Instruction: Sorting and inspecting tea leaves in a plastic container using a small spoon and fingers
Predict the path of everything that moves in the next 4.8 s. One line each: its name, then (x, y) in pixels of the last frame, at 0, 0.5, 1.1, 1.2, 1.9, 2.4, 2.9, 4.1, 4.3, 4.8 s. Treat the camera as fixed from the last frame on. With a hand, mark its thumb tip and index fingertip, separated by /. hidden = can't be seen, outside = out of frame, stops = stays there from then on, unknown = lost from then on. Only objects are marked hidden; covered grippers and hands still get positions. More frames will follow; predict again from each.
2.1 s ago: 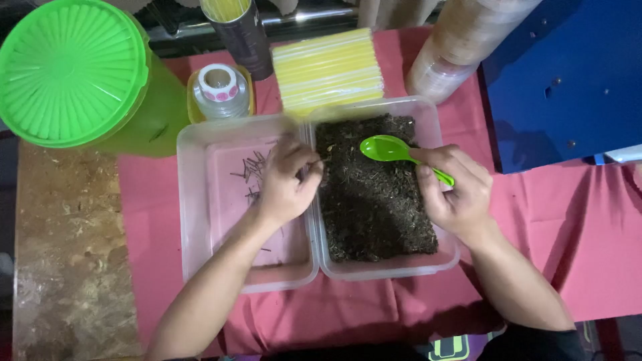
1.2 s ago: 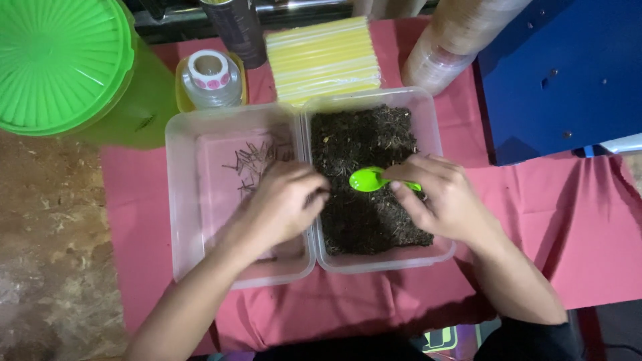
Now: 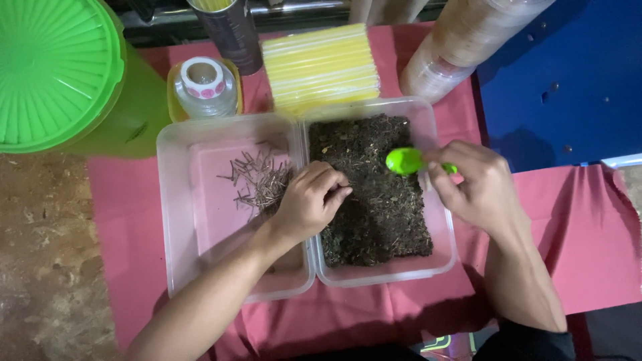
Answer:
small green plastic spoon: (414, 162) (387, 153) (417, 137) (415, 133) (400, 168) (401, 168) (398, 170) (394, 170) (389, 168) (379, 163)
left hand: (350, 186)/(344, 186) (347, 186)/(348, 184) (340, 183)/(342, 180) (337, 181)/(342, 180) (347, 195)/(347, 193) (329, 250)/(335, 255) (353, 247)/(342, 257) (346, 205)/(340, 204) (343, 192)/(342, 192) (340, 183)/(348, 179)
right hand: (432, 163)/(431, 171) (395, 163)/(386, 155) (423, 152)/(418, 143) (421, 149)/(415, 141) (391, 168)/(385, 169) (391, 168)/(386, 166) (391, 170)/(384, 167) (403, 185)/(397, 182) (405, 183)/(395, 179) (395, 177)/(384, 170)

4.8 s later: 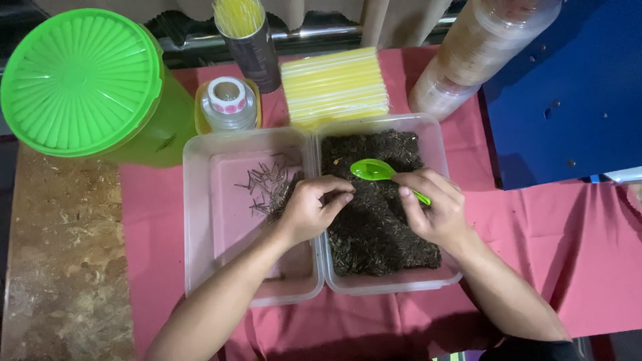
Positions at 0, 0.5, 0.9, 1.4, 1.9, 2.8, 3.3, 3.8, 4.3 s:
small green plastic spoon: (385, 173) (383, 178) (382, 182) (386, 156) (404, 145) (406, 163) (404, 183) (392, 188) (388, 189)
small thin brown stem: (352, 192) (336, 184) (288, 185) hidden hidden hidden hidden hidden hidden
left hand: (349, 192)/(356, 188) (334, 187)/(341, 181) (292, 190)/(290, 182) (312, 191)/(313, 185) (330, 176)/(333, 173) (331, 178)/(335, 175) (332, 179)/(336, 174) (352, 197)/(356, 190) (354, 194)/(356, 188)
right hand: (400, 187)/(390, 180) (400, 185)/(392, 181) (398, 189)/(390, 184) (397, 173)/(391, 161) (412, 161)/(403, 150) (429, 161)/(414, 153) (423, 180)/(409, 178) (411, 183)/(399, 182) (405, 181)/(394, 179)

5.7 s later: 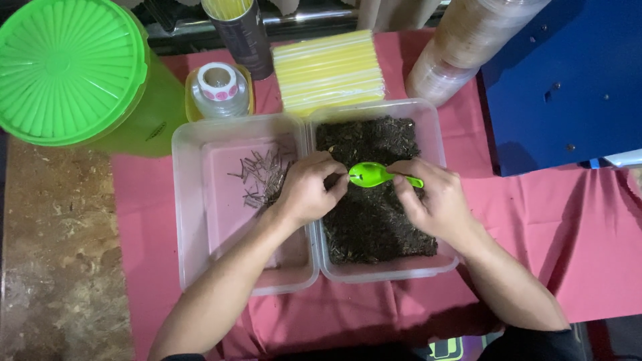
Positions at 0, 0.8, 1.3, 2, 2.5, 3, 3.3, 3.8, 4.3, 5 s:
small green plastic spoon: (381, 175) (382, 173) (375, 194) (383, 194) (416, 160) (402, 177) (385, 181) (389, 152) (412, 156) (413, 158)
small thin brown stem: (354, 175) (248, 176) hidden hidden hidden hidden hidden hidden hidden hidden
left hand: (348, 175)/(346, 173) (246, 179)/(246, 176) (306, 179)/(305, 173) (317, 167)/(321, 155) (317, 167)/(321, 159) stops
right hand: (392, 174)/(390, 173) (393, 179)/(389, 177) (387, 191)/(375, 191) (396, 180)/(386, 181) (431, 152)/(425, 148) (410, 173)/(410, 172) (392, 184)/(394, 186) (397, 157)/(395, 161) (415, 158)/(424, 164) (420, 162)/(422, 164)

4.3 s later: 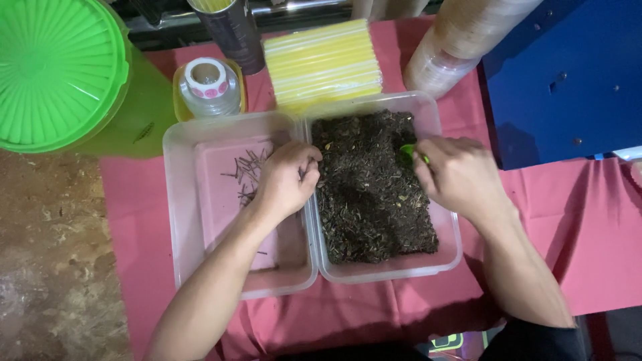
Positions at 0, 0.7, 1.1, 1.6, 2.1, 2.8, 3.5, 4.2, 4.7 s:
small green plastic spoon: (411, 152) (412, 155) (397, 174) (411, 146) (398, 176) (387, 160) (369, 201) (369, 179) (361, 167)
right hand: (415, 155)/(423, 160) (419, 159)/(422, 161) (390, 171)/(389, 175) (414, 159)/(416, 159) (403, 166)/(398, 170) (399, 170)/(395, 166) (383, 194)/(370, 193) (376, 176)/(375, 167) (372, 181)/(363, 177)

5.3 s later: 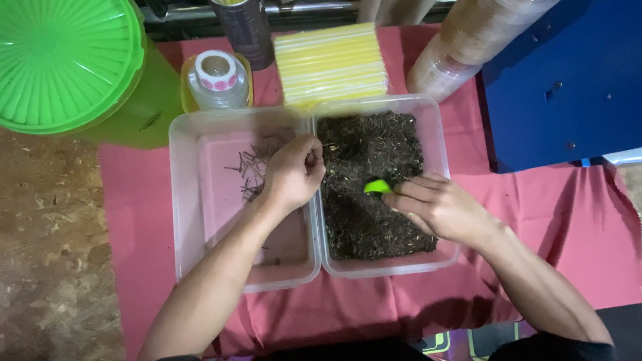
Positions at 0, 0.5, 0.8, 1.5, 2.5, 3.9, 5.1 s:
small green plastic spoon: (383, 189) (407, 170) (413, 170) (382, 194) (401, 165) (392, 167) (399, 159)
small thin brown stem: hidden hidden hidden hidden (376, 172) (356, 173) (287, 179)
left hand: (321, 160)/(318, 156) (320, 161)/(319, 158) (321, 162)/(317, 158) (323, 162)/(319, 158) (322, 164)/(321, 161) (354, 179)/(347, 181) (287, 187)/(285, 184)
right hand: (394, 209)/(389, 204) (417, 160)/(408, 168) (423, 163)/(421, 164) (381, 181)/(380, 186) (420, 144)/(415, 152) (416, 148)/(405, 157) (414, 150)/(407, 153)

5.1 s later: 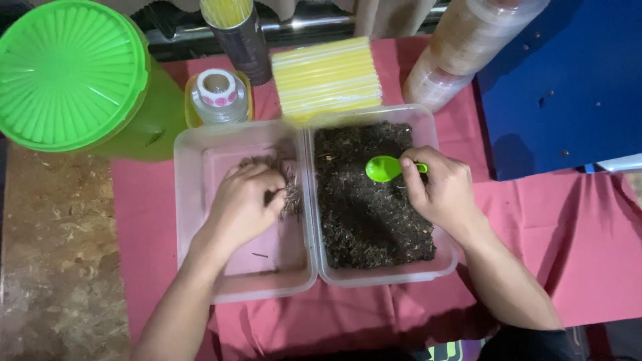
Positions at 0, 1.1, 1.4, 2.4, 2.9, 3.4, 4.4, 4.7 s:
small green plastic spoon: (392, 167) (366, 159) (385, 162) (385, 146) (381, 144) (371, 160) (411, 169) (411, 170)
left hand: (284, 196)/(282, 193) (318, 178)/(323, 146) (319, 174)/(324, 152) (316, 171)/(325, 157) stops
right hand: (406, 159)/(400, 162) (383, 166)/(373, 159) (401, 170)/(390, 159) (399, 160)/(387, 146) (391, 160)/(383, 152) (383, 168)/(376, 160) (430, 160)/(419, 164) (430, 159)/(421, 164)

